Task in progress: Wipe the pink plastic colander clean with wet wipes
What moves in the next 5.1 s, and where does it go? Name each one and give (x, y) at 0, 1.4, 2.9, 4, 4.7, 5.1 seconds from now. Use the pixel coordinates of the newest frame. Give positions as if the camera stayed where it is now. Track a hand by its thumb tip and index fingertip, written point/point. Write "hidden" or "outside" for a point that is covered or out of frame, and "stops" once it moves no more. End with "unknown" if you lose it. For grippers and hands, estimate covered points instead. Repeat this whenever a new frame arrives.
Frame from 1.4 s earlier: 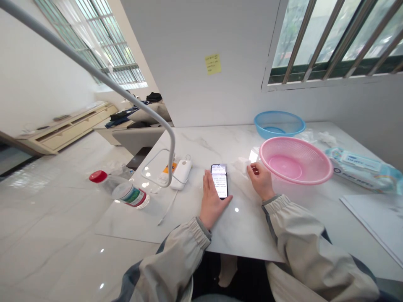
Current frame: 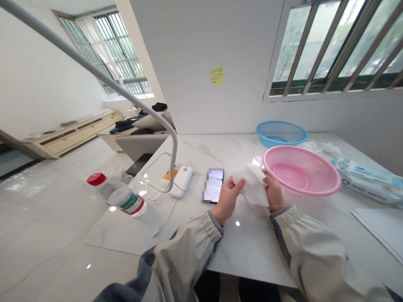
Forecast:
pink plastic colander: (300, 172) (264, 165) stops
white wet wipe: (253, 185) (234, 175) (253, 169) (247, 171) (248, 174) (257, 168)
left hand: (247, 179)/(245, 174) (240, 180)/(243, 179) (244, 185)/(245, 174) (243, 193)/(256, 176) (246, 188)/(252, 177) (246, 191)/(257, 176)
right hand: (259, 173)/(258, 174) (253, 181)/(248, 170) (259, 172)/(259, 169) (240, 191)/(240, 189) (249, 179)/(242, 178) (255, 179)/(250, 174)

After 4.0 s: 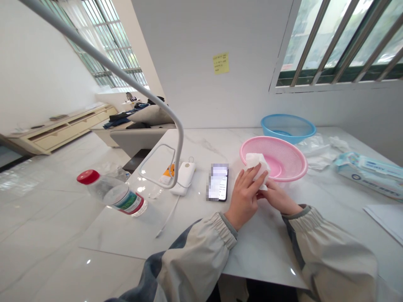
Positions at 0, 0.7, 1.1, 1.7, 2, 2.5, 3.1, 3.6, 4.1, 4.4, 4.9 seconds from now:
pink plastic colander: (274, 159) (273, 160) (274, 159) (274, 159) (274, 159) (274, 154) (271, 143) (274, 156) (280, 157) (250, 144) (275, 150)
white wet wipe: (257, 166) (258, 169) (270, 163) (258, 167) (257, 169) (255, 171) (253, 172) (257, 177) (262, 175) (236, 168) (256, 175)
left hand: (252, 189)/(268, 172) (256, 184)/(262, 173) (256, 188)/(270, 172) (256, 185)/(263, 175) (257, 186)/(263, 178) (255, 175)/(252, 177) (259, 176)/(255, 175) (244, 169)/(245, 171) (249, 171)/(247, 173) (242, 168)/(242, 173) (245, 171)/(247, 176)
right hand: (249, 187)/(248, 185) (260, 174)/(251, 173) (266, 175)/(259, 170) (261, 171)/(254, 171) (267, 171)/(258, 170) (261, 176)/(255, 176) (262, 175)/(257, 175) (261, 173)/(257, 171) (280, 164)/(277, 163) (289, 166)/(294, 159) (254, 174)/(250, 182)

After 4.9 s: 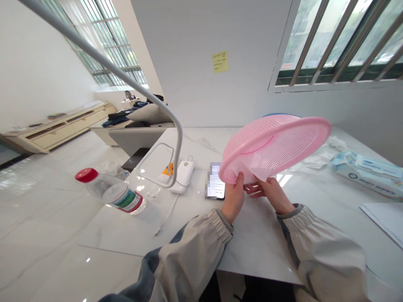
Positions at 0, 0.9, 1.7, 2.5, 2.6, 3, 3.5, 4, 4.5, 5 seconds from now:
white wet wipe: (253, 174) (281, 169) (279, 172) (277, 172) (278, 172) (279, 170) (281, 171) (281, 172) stops
left hand: (242, 170)/(245, 175) (239, 171)/(236, 170) (264, 194)/(262, 196) (268, 196)/(263, 198) (269, 197)/(265, 199) (267, 193)/(264, 197) (254, 183)/(250, 179) (259, 187)/(253, 188) (259, 189)/(247, 174) (258, 189)/(250, 168)
right hand: (251, 173)/(247, 181) (288, 161)/(289, 164) (281, 163)/(283, 161) (280, 165)/(284, 164) (280, 165)/(283, 164) (281, 166)/(286, 164) (283, 166)/(288, 164) (282, 167)/(286, 163) stops

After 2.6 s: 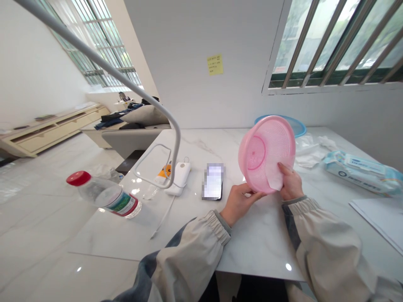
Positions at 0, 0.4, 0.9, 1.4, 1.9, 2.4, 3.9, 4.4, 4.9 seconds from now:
left hand: (268, 193)/(264, 196) (266, 190)/(263, 194) (254, 180)/(249, 177) (258, 184)/(253, 186) (259, 185)/(246, 172) (258, 186)/(249, 166) (250, 185)/(260, 176) (247, 185)/(253, 166) (243, 187)/(258, 171)

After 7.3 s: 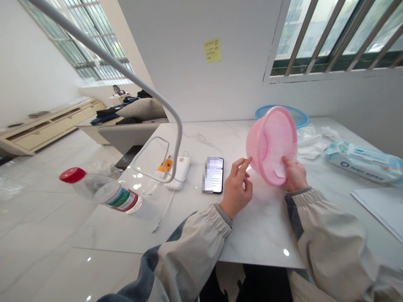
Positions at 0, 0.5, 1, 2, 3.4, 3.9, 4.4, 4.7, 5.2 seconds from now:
pink plastic colander: (271, 146) (269, 147) (266, 147) (260, 147) stops
white wet wipe: (281, 161) (281, 159) (279, 159) (275, 160) (273, 160) stops
left hand: (244, 179)/(252, 159) (244, 178)/(251, 161) (250, 177)/(247, 155) (259, 180)/(245, 154) (258, 178)/(248, 157) (256, 176)/(246, 156) (259, 177)/(245, 154) (260, 179)/(246, 154) (260, 178)/(243, 154)
right hand: (281, 156)/(283, 156) (284, 155)/(284, 157) (283, 158)/(284, 155) (276, 158)/(278, 151) (271, 159)/(272, 153) (270, 161)/(270, 154) (271, 161)/(273, 154) stops

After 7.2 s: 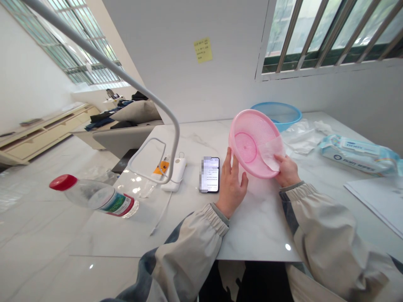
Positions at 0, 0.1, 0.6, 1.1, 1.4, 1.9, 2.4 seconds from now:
white wet wipe: (272, 154) (272, 154) (280, 151) (280, 150) (280, 151) stops
left hand: (246, 173)/(237, 152) (246, 173)/(237, 152) (251, 172)/(236, 152) (244, 168)/(240, 168) (218, 178)/(219, 173) (216, 172)/(220, 166) (253, 174)/(252, 179)
right hand: (272, 155)/(274, 149) (273, 155)/(274, 149) (280, 153)/(283, 147) stops

